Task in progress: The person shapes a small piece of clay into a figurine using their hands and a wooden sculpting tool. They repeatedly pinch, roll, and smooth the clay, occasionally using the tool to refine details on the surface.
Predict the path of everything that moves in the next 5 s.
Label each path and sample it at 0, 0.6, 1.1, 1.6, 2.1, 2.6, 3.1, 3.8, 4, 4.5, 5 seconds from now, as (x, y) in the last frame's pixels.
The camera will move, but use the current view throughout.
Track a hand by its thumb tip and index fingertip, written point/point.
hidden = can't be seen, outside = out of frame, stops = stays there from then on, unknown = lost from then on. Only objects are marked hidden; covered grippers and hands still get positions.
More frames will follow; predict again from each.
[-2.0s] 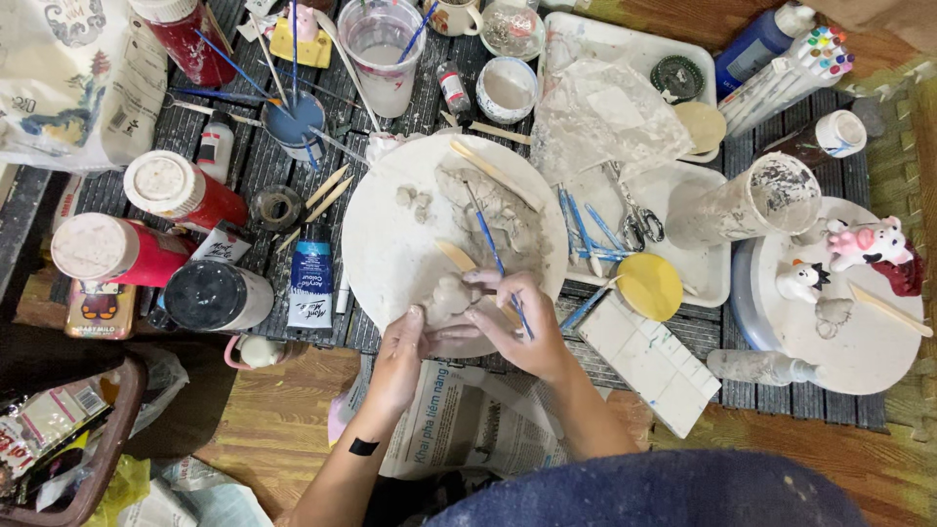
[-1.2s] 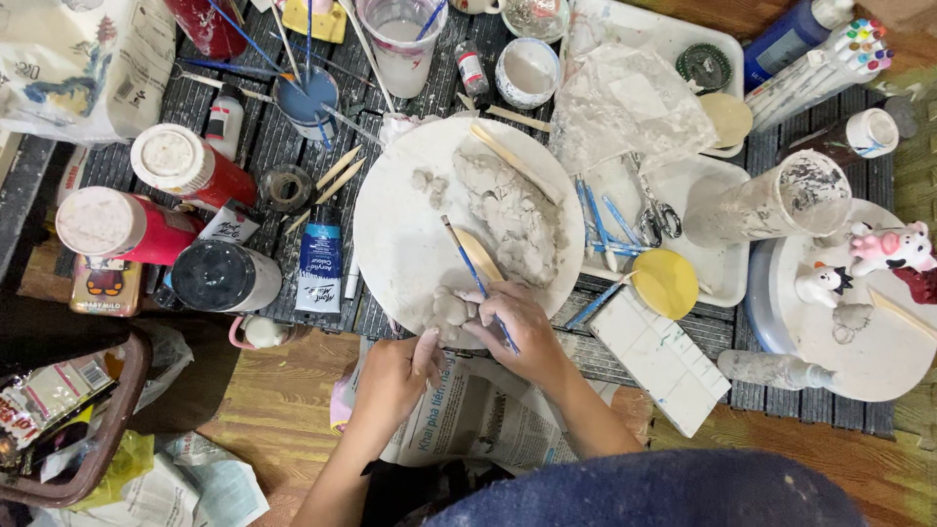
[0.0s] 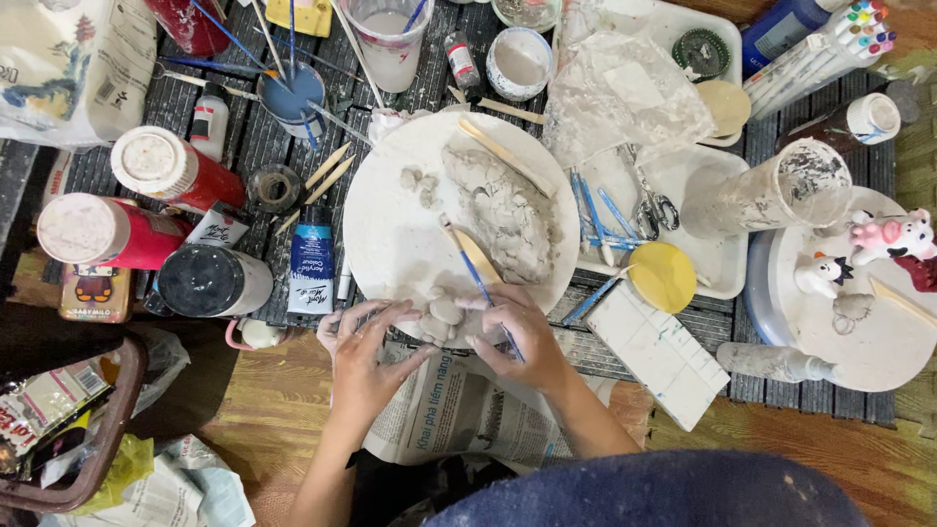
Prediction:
thin blue paintbrush: (482, 287) (557, 325) (599, 442) (451, 373) (435, 309) (432, 314) (426, 339) (475, 401) stops
small gray clay figurine: (441, 315) (457, 331) (479, 364) (505, 402) (505, 402) (505, 402) (505, 402) (505, 402) (505, 402) (505, 402) hidden
round white sculpting turntable: (461, 228) (474, 239) (507, 316) stops
small pinch of gray clay: hidden hidden hidden hidden hidden (523, 226) (549, 230) (479, 280) (477, 283) (473, 282) (479, 289)
left hand: (434, 352)/(410, 309) (456, 366)/(460, 306) (489, 322)/(502, 316) (403, 260)/(385, 260) (407, 233)/(384, 236) (402, 244)/(379, 235) (393, 249)/(376, 235) (470, 302)/(471, 275) (460, 304)/(459, 279) (468, 308)/(468, 283) (489, 316)/(492, 298)
right hand: (469, 339)/(489, 334) (536, 374)/(526, 360) (517, 352)/(517, 339) (535, 243)/(542, 218) (530, 225)/(537, 216) (524, 228)/(531, 215) (541, 226)/(550, 216) (496, 279)/(490, 266) (502, 282)/(495, 266) (498, 286)/(489, 271) (481, 290)/(485, 281)

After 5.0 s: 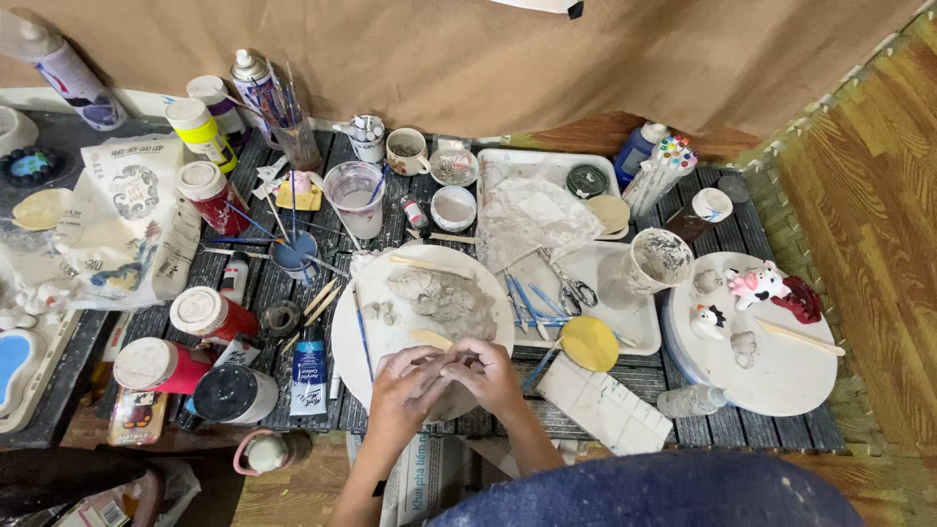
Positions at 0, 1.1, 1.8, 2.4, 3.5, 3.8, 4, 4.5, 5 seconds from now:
small gray clay figurine: hidden (437, 389) (434, 386) (398, 350) (388, 344) stops
small pinch of gray clay: (441, 363) (471, 343) (472, 337) hidden hidden hidden hidden hidden hidden
left hand: (449, 381)/(448, 362) (449, 430)/(444, 356) (446, 422)/(438, 364) (420, 375)/(389, 319) (438, 369)/(432, 362) (440, 374)/(435, 364) (436, 377)/(431, 368) (408, 367)/(409, 348) (415, 371)/(410, 358)
right hand: (446, 368)/(449, 361) (468, 346)/(472, 335) (475, 336)/(473, 332) (485, 335)/(480, 325) (475, 302)/(479, 285) (471, 303)/(473, 295) (467, 304)/(474, 298) (479, 316)/(480, 303) (473, 335)/(471, 324)

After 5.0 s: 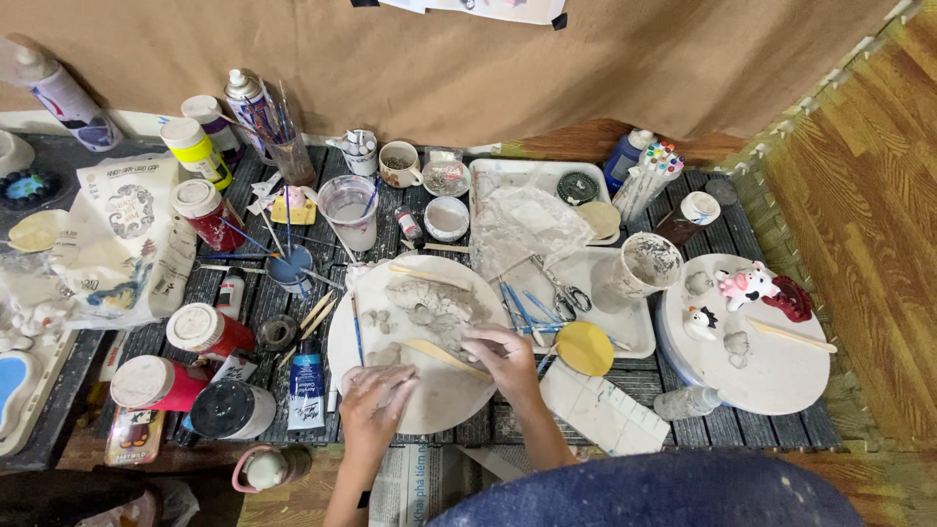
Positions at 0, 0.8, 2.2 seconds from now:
left hand: (413, 382)/(407, 370) (408, 375)/(409, 358) (441, 367)/(444, 343)
right hand: (470, 346)/(468, 335) (477, 344)/(469, 335) (456, 360)/(451, 343)

